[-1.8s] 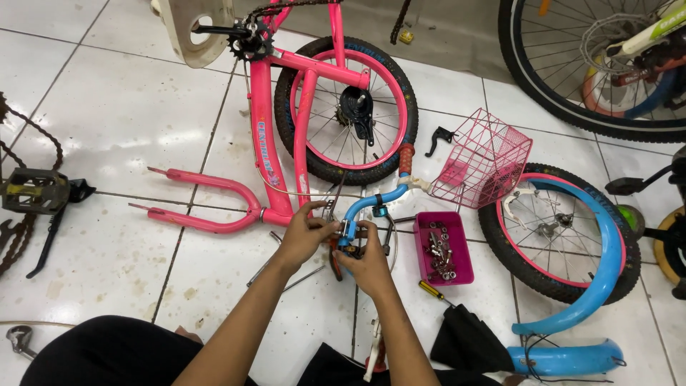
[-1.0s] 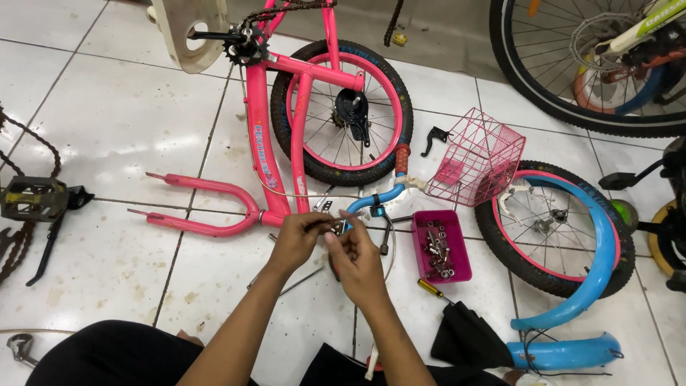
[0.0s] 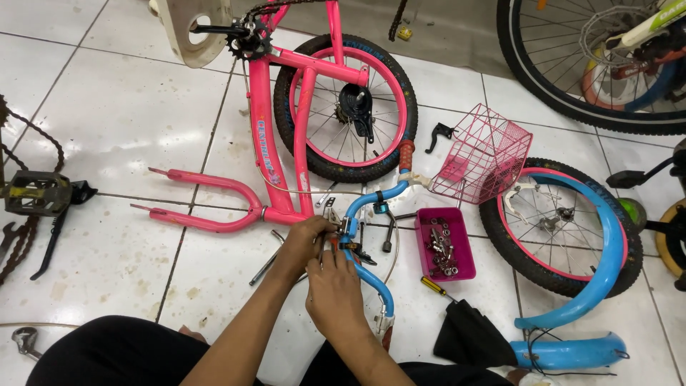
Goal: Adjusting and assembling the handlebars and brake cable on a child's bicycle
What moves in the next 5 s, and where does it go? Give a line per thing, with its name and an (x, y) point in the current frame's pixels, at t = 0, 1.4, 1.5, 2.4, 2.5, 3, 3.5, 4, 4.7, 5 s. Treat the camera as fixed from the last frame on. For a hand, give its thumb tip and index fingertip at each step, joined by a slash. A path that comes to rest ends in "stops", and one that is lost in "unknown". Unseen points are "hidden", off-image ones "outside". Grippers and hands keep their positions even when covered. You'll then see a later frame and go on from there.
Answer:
silver metal wrench: (320, 255) (321, 262) (322, 263) (315, 264) (315, 264) (304, 264) (311, 270) (307, 272) (323, 257) (319, 251)
left hand: (326, 237)/(333, 230) (329, 232)/(334, 226) (329, 231)/(334, 228) (325, 235)/(330, 228) (319, 236)/(331, 234) (320, 226)/(320, 224) (325, 231)/(326, 231) (326, 228)/(327, 227) (321, 229)/(331, 224) (326, 236)/(333, 224)
right hand: (319, 283)/(315, 272) (322, 300)/(318, 281) (332, 310)/(320, 284) (309, 301)/(315, 294) (310, 303)/(313, 298) (344, 248)/(347, 234) (351, 243)/(355, 223) (341, 243)/(355, 223) stops

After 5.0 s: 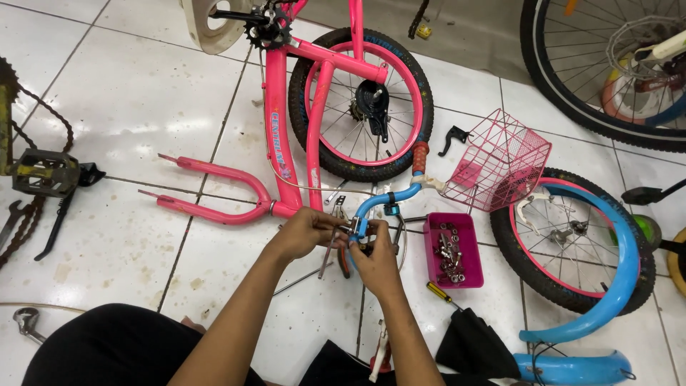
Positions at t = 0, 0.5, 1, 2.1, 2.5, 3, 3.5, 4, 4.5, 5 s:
silver metal wrench: (328, 250) (349, 189) (328, 179) (337, 182) (346, 191) (329, 247) (328, 253) (329, 253) (330, 260) (346, 180)
left hand: (336, 235)/(343, 223) (342, 223)/(343, 233) (334, 219)/(331, 215) (336, 226)/(332, 222) (337, 226)/(333, 224) (338, 230)/(341, 226) (336, 229)/(342, 222) (337, 231)/(340, 225) (324, 247)/(350, 223) (346, 220)/(347, 213)
right hand: (354, 243)/(366, 225) (353, 242)/(367, 223) (353, 244)/(373, 216) (348, 233)/(351, 227) (353, 230)/(359, 203) (308, 253)/(319, 243) (311, 271)/(317, 276) (313, 270)/(319, 275) (321, 261)/(327, 271) (381, 243)/(385, 229)

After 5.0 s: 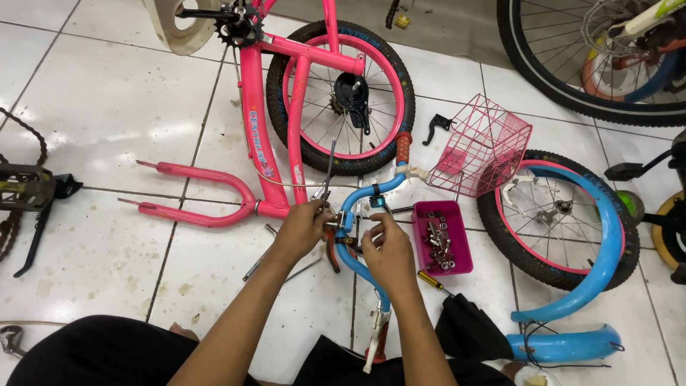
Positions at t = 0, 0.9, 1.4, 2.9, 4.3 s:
silver metal wrench: (329, 176) (317, 172) (339, 257) (307, 257) (314, 249)
left hand: (331, 216)/(333, 209) (315, 212)/(315, 213) (304, 236)/(316, 220) (328, 229)/(330, 223) (331, 237)/(333, 225)
right hand: (366, 236)/(370, 222) (357, 239)/(356, 224) (316, 240)/(305, 246) (354, 240)/(350, 230) (355, 238)/(351, 231)

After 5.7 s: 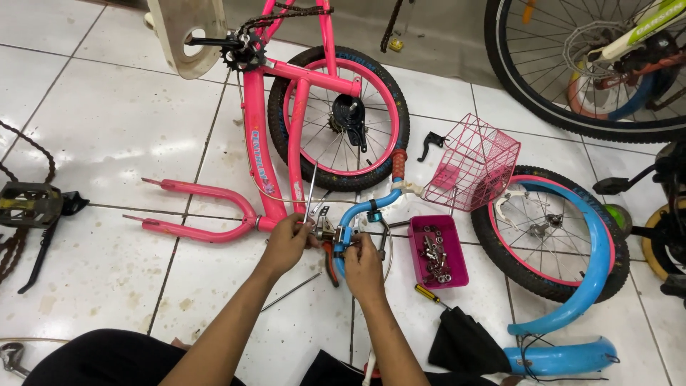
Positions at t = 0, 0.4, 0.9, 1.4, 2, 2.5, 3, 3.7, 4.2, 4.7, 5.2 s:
silver metal wrench: (311, 197) (345, 209) (314, 267) (309, 268) (302, 272) (304, 257) (313, 251) (325, 204) (325, 198) stops
left hand: (309, 224)/(314, 224) (320, 230)/(324, 233) (318, 253)/(324, 239) (329, 241)/(332, 239) (324, 244)/(330, 238) (329, 239)/(333, 238) (328, 241)/(334, 238) (325, 236)/(327, 249) (323, 232)/(330, 250) (324, 233)/(327, 254) (322, 230)/(327, 247)
right hand: (354, 249)/(349, 242) (335, 242)/(357, 216) (305, 269)/(302, 260) (307, 280)/(301, 268) (317, 274)/(308, 252) (342, 250)/(346, 231) (342, 251)/(346, 232) stops

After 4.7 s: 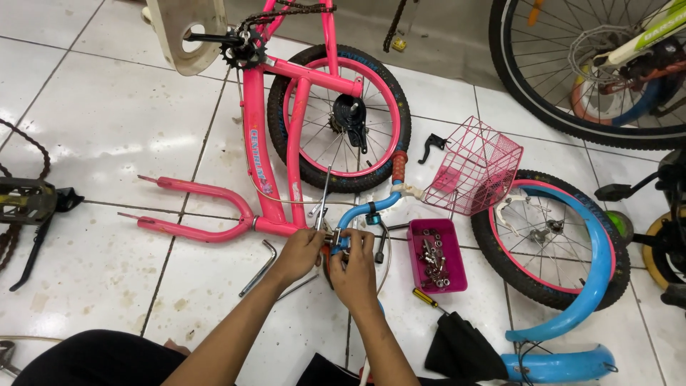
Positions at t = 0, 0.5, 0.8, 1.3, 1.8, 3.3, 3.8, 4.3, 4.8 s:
silver metal wrench: (324, 200) (324, 199) (322, 200) (334, 224) (320, 262) (311, 262) (329, 243) (329, 200) (311, 195)
left hand: (323, 233)/(326, 255) (321, 230)/(326, 248) (319, 228)/(326, 238) (326, 238)/(331, 240) (322, 254)/(335, 244) (322, 254)/(326, 247) (327, 248)/(331, 248) (332, 241)/(335, 232) (310, 223)/(308, 215)
right hand: (341, 254)/(342, 234) (339, 253)/(341, 234) (341, 253)/(341, 236) (337, 250)/(349, 223) (309, 261)/(306, 251) (311, 264)/(308, 251) (337, 246)/(338, 228) (349, 252)/(354, 233) (342, 252)/(344, 236)

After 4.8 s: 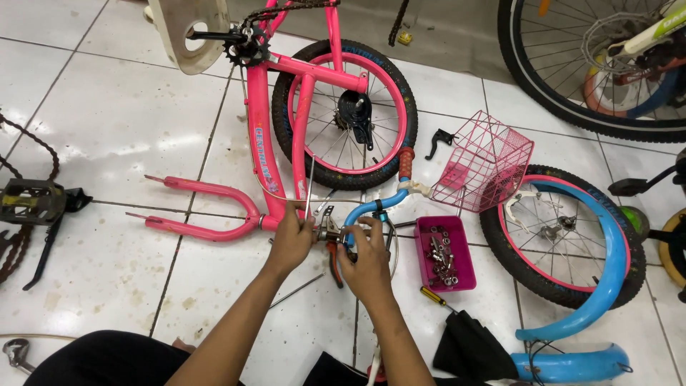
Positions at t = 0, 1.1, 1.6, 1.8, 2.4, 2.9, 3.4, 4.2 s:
silver metal wrench: (310, 191) (311, 208) (298, 264) (300, 267) (305, 268) (307, 266) (311, 252) (329, 198)
left hand: (310, 220)/(307, 211) (322, 227)/(316, 221) (319, 240)/(317, 230) (327, 240)/(324, 238) (330, 238)/(327, 236) (324, 245)/(333, 235) (329, 240)/(331, 238) (329, 225)/(329, 252)
right hand: (341, 247)/(343, 231) (321, 247)/(337, 205) (291, 268)/(292, 270) (296, 275)/(296, 274) (300, 273)/(300, 271) (301, 269)/(303, 268) (352, 252)/(355, 237) (354, 250)/(355, 241)

